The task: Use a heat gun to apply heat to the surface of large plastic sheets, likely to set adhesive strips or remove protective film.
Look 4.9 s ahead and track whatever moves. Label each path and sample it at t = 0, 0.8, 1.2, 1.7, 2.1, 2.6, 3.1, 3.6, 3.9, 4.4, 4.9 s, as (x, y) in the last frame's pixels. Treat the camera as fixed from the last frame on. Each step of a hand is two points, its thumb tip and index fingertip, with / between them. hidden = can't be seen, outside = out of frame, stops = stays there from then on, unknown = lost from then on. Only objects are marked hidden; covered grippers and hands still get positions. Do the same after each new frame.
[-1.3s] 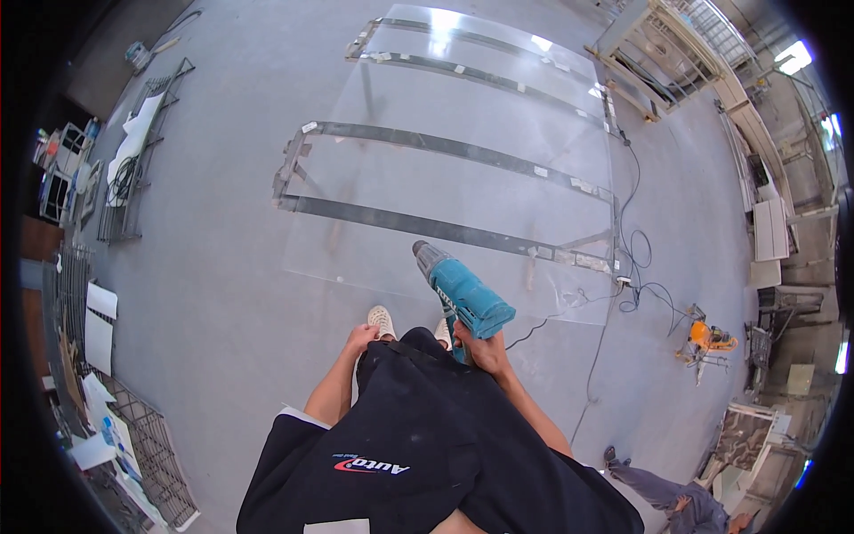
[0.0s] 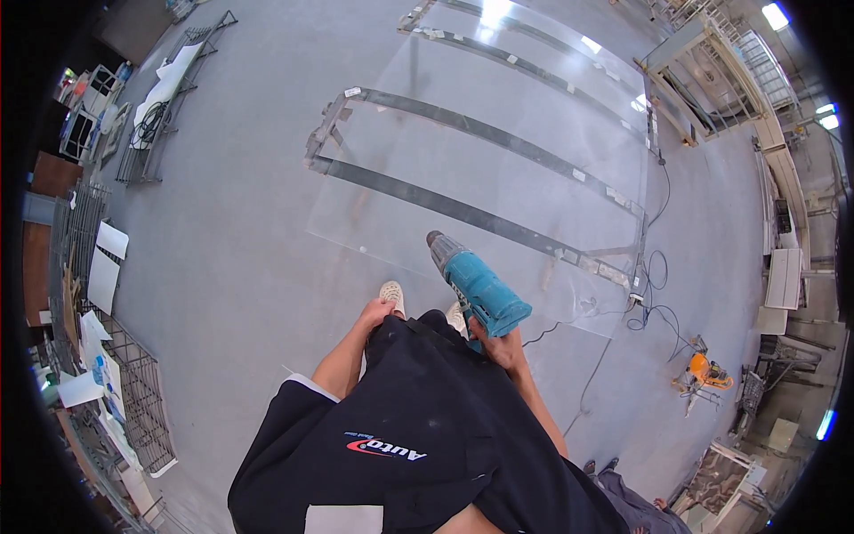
teal cordless heat gun: (479, 286) (481, 286) (484, 286) (495, 283) (515, 278) (518, 278) (501, 277) (472, 282) (460, 283) (455, 273) (461, 265)
left hand: (394, 301)/(390, 312) (392, 307)/(391, 309) (393, 307)/(392, 309) (388, 319)/(385, 317) (390, 319)/(388, 316) (394, 318)/(388, 317) (396, 314)/(391, 314) (389, 310)/(387, 315) (384, 312)/(384, 317) (379, 316)/(379, 319) (375, 315)/(377, 319)
right hand: (471, 320)/(474, 314) (473, 321)/(475, 316) (475, 319)/(477, 312) (481, 318)/(483, 312) (501, 308)/(502, 307) (506, 305)/(508, 302) (491, 312)/(496, 304) (468, 319)/(473, 313) (456, 322)/(461, 312) (453, 308)/(457, 301) (455, 301)/(460, 296)

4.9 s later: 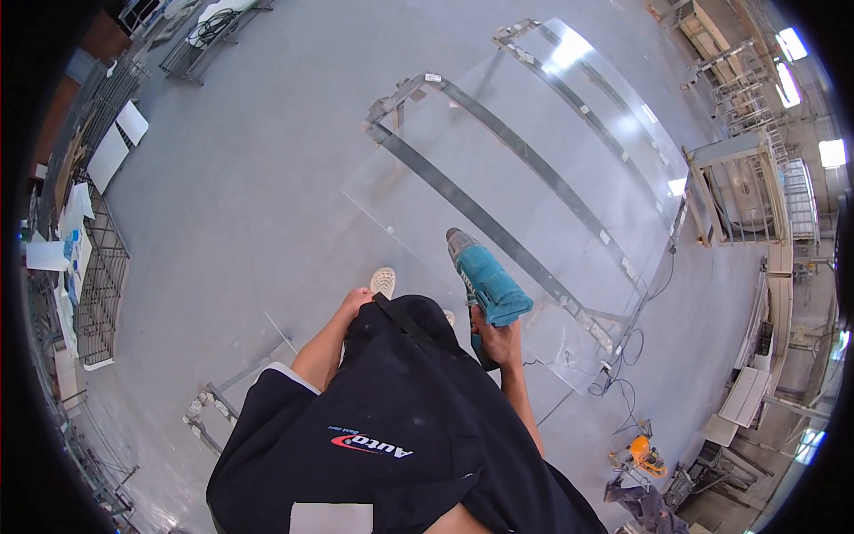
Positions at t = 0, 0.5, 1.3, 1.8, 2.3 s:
teal cordless heat gun: (490, 280) (500, 278) (505, 283) (508, 281) (528, 291)
right hand: (473, 311)/(477, 307) (483, 307)/(487, 304) (490, 310)/(492, 309) (494, 306)/(494, 307) (520, 316)/(519, 316)

